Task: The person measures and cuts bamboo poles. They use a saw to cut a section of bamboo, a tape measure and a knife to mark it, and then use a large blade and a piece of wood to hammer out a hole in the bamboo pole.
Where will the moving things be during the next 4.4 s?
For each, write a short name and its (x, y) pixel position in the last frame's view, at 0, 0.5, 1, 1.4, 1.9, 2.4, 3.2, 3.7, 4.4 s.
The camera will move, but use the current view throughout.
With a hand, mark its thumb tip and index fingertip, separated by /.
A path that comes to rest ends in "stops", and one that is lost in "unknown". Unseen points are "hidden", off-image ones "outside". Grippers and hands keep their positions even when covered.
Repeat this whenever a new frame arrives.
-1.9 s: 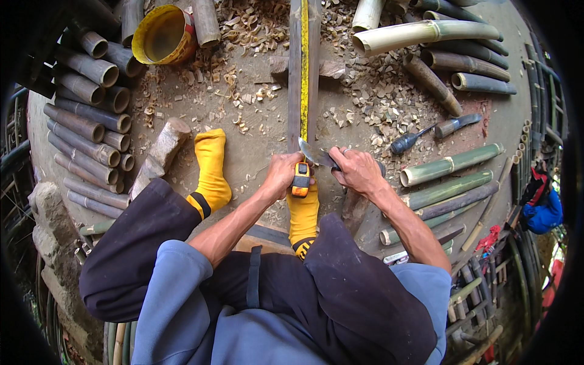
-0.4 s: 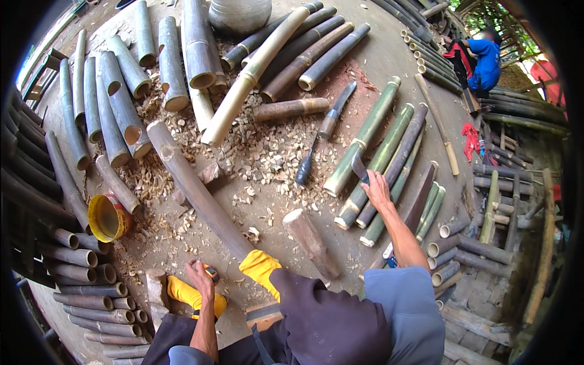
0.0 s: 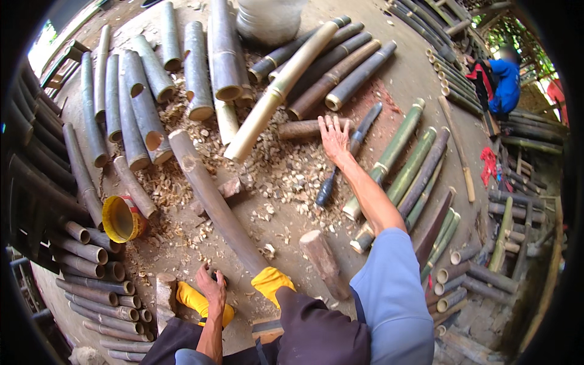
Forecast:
yellow and black tape measure: (214, 275) (197, 277) (178, 279) stops
short brown bamboo section: (313, 129) (274, 215) (195, 252) (191, 267) (215, 269) (211, 263) (211, 263) (215, 266) (142, 286)
long machete blade with wooden handle: (366, 127) (366, 127) (356, 128) (381, 131) (301, 196) (255, 192) (286, 225) (280, 207) (272, 225)
left hand: (216, 273)/(206, 265) (279, 232)/(273, 182) (205, 259)/(188, 240) (211, 268)/(180, 249) (235, 272)/(204, 254) (226, 269)/(205, 248) (226, 271)/(201, 248) (226, 273)/(204, 251) (147, 271)/(131, 256)
right hand: (328, 133)/(324, 116) (302, 210)/(296, 180) (339, 141)/(348, 141) (360, 162)/(358, 150) (298, 227)/(305, 215) (298, 205)/(297, 190) (314, 218)/(315, 202) (315, 206)/(317, 194) (280, 231)/(266, 206)

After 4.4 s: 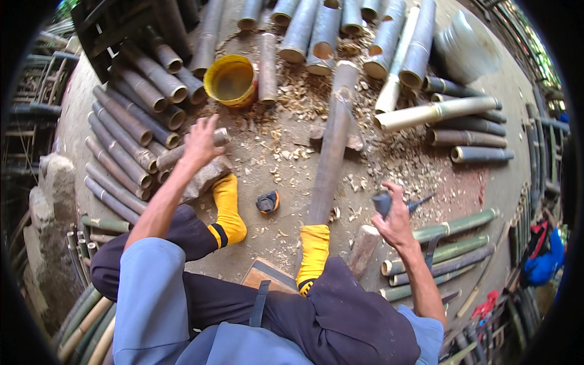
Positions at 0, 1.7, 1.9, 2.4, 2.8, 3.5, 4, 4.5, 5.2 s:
short brown bamboo section: (190, 151) (207, 153) stops
long machete blade with wooden handle: (380, 199) (309, 153) (297, 131) (296, 160) (296, 160) (293, 159) (292, 161) (284, 167) (286, 187)
thick wooden log mallet: (362, 251) hidden (365, 254) (356, 234) (384, 202) (442, 119) (353, 166) (360, 200) (361, 225)
left hand: (215, 143)/(214, 118) (325, 199)/(319, 182) (283, 171)/(277, 165) (268, 159)/(251, 159) (269, 157)/(255, 154) (272, 157)/(255, 153) (271, 162)/(255, 158) (249, 176)/(245, 166) (244, 182)/(246, 171)
right hand: (377, 209)/(386, 182) (335, 233)/(360, 210) (349, 265)/(376, 258) (358, 244)/(364, 230) (370, 219)/(404, 183) (393, 144)/(416, 115) (350, 190)/(375, 148) (351, 211)/(371, 184) (348, 242)/(374, 224)

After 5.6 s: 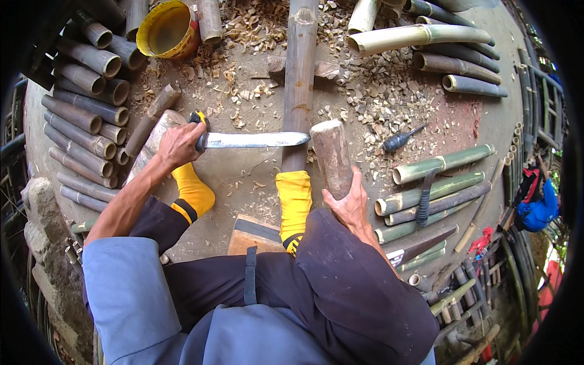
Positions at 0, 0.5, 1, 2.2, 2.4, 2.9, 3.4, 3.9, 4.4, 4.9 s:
long machete blade with wooden handle: (242, 141) (243, 135) (240, 131) (244, 124) (245, 143) (241, 106) (242, 97) (241, 95) (244, 98) (232, 152)
thick wooden log mallet: (333, 162) (315, 221) (270, 190) (296, 149) (308, 156) (354, 188) (355, 170) (368, 42) (425, 18) (369, 129)
left hand: (198, 143)/(198, 133) (193, 140)/(198, 125) (194, 136)/(198, 120) (199, 129)/(200, 113) (206, 160)/(206, 140) (195, 122)/(191, 110) (197, 107)/(195, 97) (195, 105)/(191, 98) (197, 108)/(194, 101) (206, 144)/(206, 138)
right hand: (327, 192)/(352, 164) (345, 187)/(329, 179) (320, 185)/(304, 164) (329, 174)/(316, 140) (322, 197)/(339, 156) (346, 214)/(373, 180) (348, 197)/(380, 153) (332, 69)/outside (362, 30)/outside (354, 143)/(389, 112)

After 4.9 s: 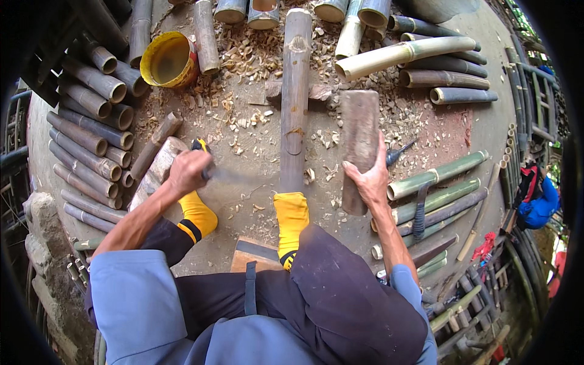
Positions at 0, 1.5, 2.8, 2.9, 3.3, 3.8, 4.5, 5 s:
long machete blade with wooden handle: (233, 176) (252, 148) (250, 129) (250, 129) (248, 130) (248, 152) (248, 127) (252, 132)
thick wooden log mallet: (360, 151) (300, 170) (348, 148) (386, 133) (328, 161) (356, 170) (321, 153) (373, 156)
left hand: (208, 168)/(209, 163) (205, 146)/(210, 135) (209, 139)/(204, 131) (208, 139)/(203, 131) (211, 139)/(202, 132) (205, 152)/(211, 140) (210, 142)/(211, 133) (212, 141)/(211, 130)
right hand: (346, 165)/(378, 133) (321, 197)/(317, 173) (349, 171)/(373, 121) (353, 165)/(387, 123) (328, 189)/(357, 155) (342, 194)/(376, 160) (319, 183)/(344, 148) (354, 176)/(392, 141)

